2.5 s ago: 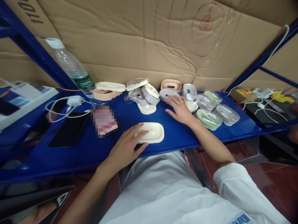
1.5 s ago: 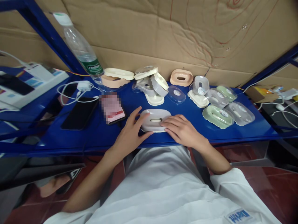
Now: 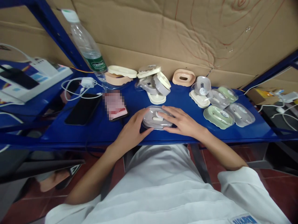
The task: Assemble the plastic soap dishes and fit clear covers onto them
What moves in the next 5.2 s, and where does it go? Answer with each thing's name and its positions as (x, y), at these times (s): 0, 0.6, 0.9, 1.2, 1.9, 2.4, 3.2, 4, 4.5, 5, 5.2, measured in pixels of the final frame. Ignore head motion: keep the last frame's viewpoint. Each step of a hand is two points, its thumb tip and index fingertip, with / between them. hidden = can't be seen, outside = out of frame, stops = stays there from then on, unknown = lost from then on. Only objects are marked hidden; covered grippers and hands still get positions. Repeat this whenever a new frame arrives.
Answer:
grey slotted soap dish: (157, 119) (161, 117) (161, 117) (158, 118) (245, 108) (254, 118) stops
clear plastic cover: (157, 116) (161, 114) (161, 114) (158, 116) (245, 106) (254, 116) stops
cream soap dish base: (200, 100) (200, 100) (200, 100) (200, 100) (200, 100) (200, 100) (199, 97) (174, 113) (175, 113) (172, 118) (162, 112)
clear plastic cover: (201, 93) (201, 93) (201, 93) (201, 93) (201, 93) (201, 93) (201, 93) (175, 98) (184, 98) stops
left hand: (151, 127)/(149, 109) (152, 128)/(152, 111) (152, 127)/(152, 111) (152, 127)/(150, 111) (152, 127)/(152, 112) (154, 128)/(154, 119) (153, 128)/(153, 121) (153, 131)/(159, 119) (152, 130)/(158, 125) (166, 124)/(167, 126) (158, 125)/(163, 124)
right hand: (164, 129)/(157, 115) (166, 126)/(160, 112) (166, 127)/(160, 111) (165, 129)/(160, 113) (232, 122)/(257, 107) (247, 124)/(257, 115) (193, 108)/(197, 102) (175, 108)/(174, 100) (192, 92)/(193, 89) (201, 92)/(199, 90) (200, 100)/(196, 95)

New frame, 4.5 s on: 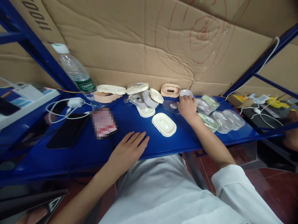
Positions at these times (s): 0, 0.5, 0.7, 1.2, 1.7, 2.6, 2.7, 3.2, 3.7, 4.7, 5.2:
cream soap dish base: (164, 124) (162, 130) (150, 126) (137, 125) (137, 129) (147, 137) (148, 137) (148, 138) (150, 137) hidden hidden
grey slotted soap dish: (186, 95) (187, 97) (184, 101) (151, 135) (166, 125) (147, 127) (147, 127) (148, 129) (149, 129) (150, 135) (150, 136)
clear plastic cover: (171, 107) (171, 107) (171, 107) (171, 107) (171, 107) (171, 107) (171, 107) (171, 107) (172, 118) (150, 132) (150, 133)
left hand: (143, 144)/(149, 138) (156, 136)/(158, 138) (147, 139)/(152, 137) (139, 137)/(145, 131) (146, 141)/(150, 126) (144, 138)/(141, 126) (143, 138)/(142, 127) (145, 141)/(145, 129) (145, 140)/(145, 130) (149, 145)/(144, 124) (148, 145)/(145, 124)
right hand: (178, 103)/(180, 100) (187, 102)/(185, 100) (185, 110)/(182, 105) (163, 141)/(158, 134) (172, 133)/(170, 129) (154, 136)/(150, 131) (154, 136)/(150, 130) (153, 139)/(150, 133) (167, 124)/(173, 113) (149, 145)/(145, 131) (150, 147)/(145, 131)

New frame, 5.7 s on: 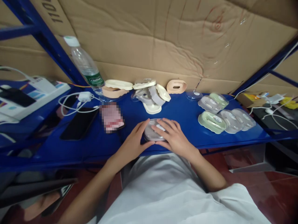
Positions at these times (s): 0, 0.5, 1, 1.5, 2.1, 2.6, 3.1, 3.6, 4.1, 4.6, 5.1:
grey slotted soap dish: (156, 131) (182, 111) (191, 106) stops
clear plastic cover: (156, 129) (183, 109) (191, 103) stops
grey slotted soap dish: (156, 96) (156, 96) (155, 95) (162, 96) (152, 125) (153, 130) (150, 125) (157, 133) (158, 131) (153, 127) (157, 132)
cream soap dish base: (163, 93) (163, 93) (163, 93) (163, 93) (163, 93) (165, 99) (167, 129) (160, 143) (160, 141) (156, 136) (157, 142)
clear plastic cover: (138, 95) (138, 95) (138, 95) (138, 95) (138, 95) (138, 95) (138, 95) (138, 95) (138, 95) (138, 95) (152, 100)
left hand: (153, 139)/(150, 119) (152, 140)/(155, 128) (152, 140)/(155, 131) (152, 136)/(152, 120) (154, 141)/(156, 123) (155, 141)/(159, 133) (153, 137)/(156, 127) (159, 148)/(162, 134) (153, 143)/(159, 133) (150, 137)/(155, 129) (149, 140)/(153, 135)
right hand: (155, 142)/(151, 126) (183, 117)/(179, 106) (159, 103)/(157, 98) (166, 101)/(164, 99) (160, 128)/(157, 129) (168, 105)/(167, 104) (169, 138)/(165, 135) (166, 146)/(160, 133) (167, 141)/(161, 132) (146, 113)/(142, 103) (154, 93)/(150, 95)

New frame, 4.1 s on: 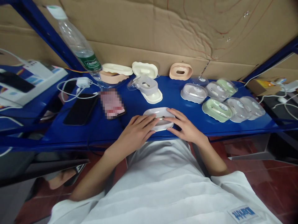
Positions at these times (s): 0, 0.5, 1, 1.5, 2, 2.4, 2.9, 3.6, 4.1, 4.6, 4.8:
grey slotted soap dish: (159, 118) (154, 114) (158, 119) (161, 120) (160, 120) (160, 121) (160, 120) (175, 95) stops
cream soap dish base: (161, 128) (156, 123) (157, 129) hidden hidden hidden hidden hidden hidden hidden hidden
clear plastic cover: (136, 83) (136, 83) (153, 86) (161, 117) (160, 117) (160, 117) (160, 116) (175, 92) stops
grey slotted soap dish: (146, 85) (146, 85) (146, 85) (146, 85) (146, 85) (146, 85) (146, 85) (150, 89) (149, 104) (178, 121) (184, 113)
cream soap dish base: (153, 96) (153, 96) (153, 96) (153, 96) (153, 96) (153, 96) (153, 96) (151, 98) (139, 95) (149, 111) (155, 117)
left hand: (154, 130)/(160, 121) (151, 124)/(156, 117) (150, 128)/(155, 123) (150, 129)/(155, 113) (153, 127)/(155, 115) (152, 127)/(153, 118) (153, 126)/(154, 116) (153, 128)/(156, 122) (145, 118)/(145, 108) (148, 121)/(150, 119) (153, 128)/(154, 122)
right hand: (168, 130)/(162, 121) (147, 100)/(143, 90) (155, 78)/(151, 81) (170, 128)/(167, 114) (168, 132)/(162, 118) (167, 134)/(161, 119) (168, 131)/(162, 118) (154, 89)/(152, 80) (157, 108)/(149, 108) (179, 132)/(176, 123) (185, 124)/(182, 117)

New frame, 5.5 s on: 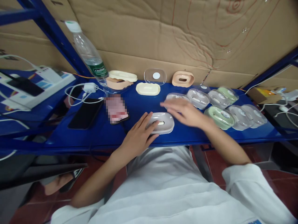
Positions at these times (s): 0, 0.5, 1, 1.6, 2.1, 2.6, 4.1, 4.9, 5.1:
grey slotted soap dish: (161, 123) (160, 122) (159, 122) (158, 123) (159, 123) (162, 84) (163, 87) stops
clear plastic cover: (155, 76) (154, 76) (155, 95) (158, 120) (159, 120) (163, 81) (163, 85) stops
cream soap dish base: (148, 89) (148, 89) (148, 89) (148, 89) (148, 89) (148, 89) (156, 109) (154, 129) (155, 132)
peach slotted soap dish: (183, 78) (183, 78) (183, 78) (183, 78) (183, 78) (183, 78) (179, 86) (164, 118) (163, 119)
left hand: (157, 134)/(159, 122) (156, 133)/(159, 122) (156, 133)/(147, 108) (157, 134)/(148, 108) (157, 134)/(149, 108) (155, 131)/(152, 111) (152, 116)/(149, 115) (158, 132)/(154, 110) (158, 137)/(157, 113)
right hand: (167, 110)/(157, 103) (160, 75)/(158, 69) (162, 94)/(154, 91) (160, 134)/(152, 122) (161, 135)/(153, 122) (160, 88)/(159, 76) (179, 101)/(187, 94) (171, 127)/(167, 122) (170, 129)/(166, 124)

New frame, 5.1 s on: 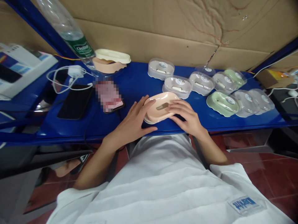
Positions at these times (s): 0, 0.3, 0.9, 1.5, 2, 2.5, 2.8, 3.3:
cream soap dish base: (153, 121) (155, 119) (158, 118) (161, 116) (160, 116) (161, 116) (161, 116) hidden
clear plastic cover: (205, 71) (205, 71) (205, 71) (205, 70) (199, 68) (195, 75) (202, 91) (174, 98)
left hand: (156, 126)/(154, 100) (154, 121)/(155, 112) (154, 122)/(154, 115) (152, 118)/(153, 114) stops
right hand: (169, 118)/(164, 112) (167, 120)/(162, 111) (168, 117)/(159, 111) (213, 69)/(207, 64) (198, 75)/(196, 66) (193, 87)/(191, 70) (197, 103)/(196, 85) (178, 114)/(170, 93)

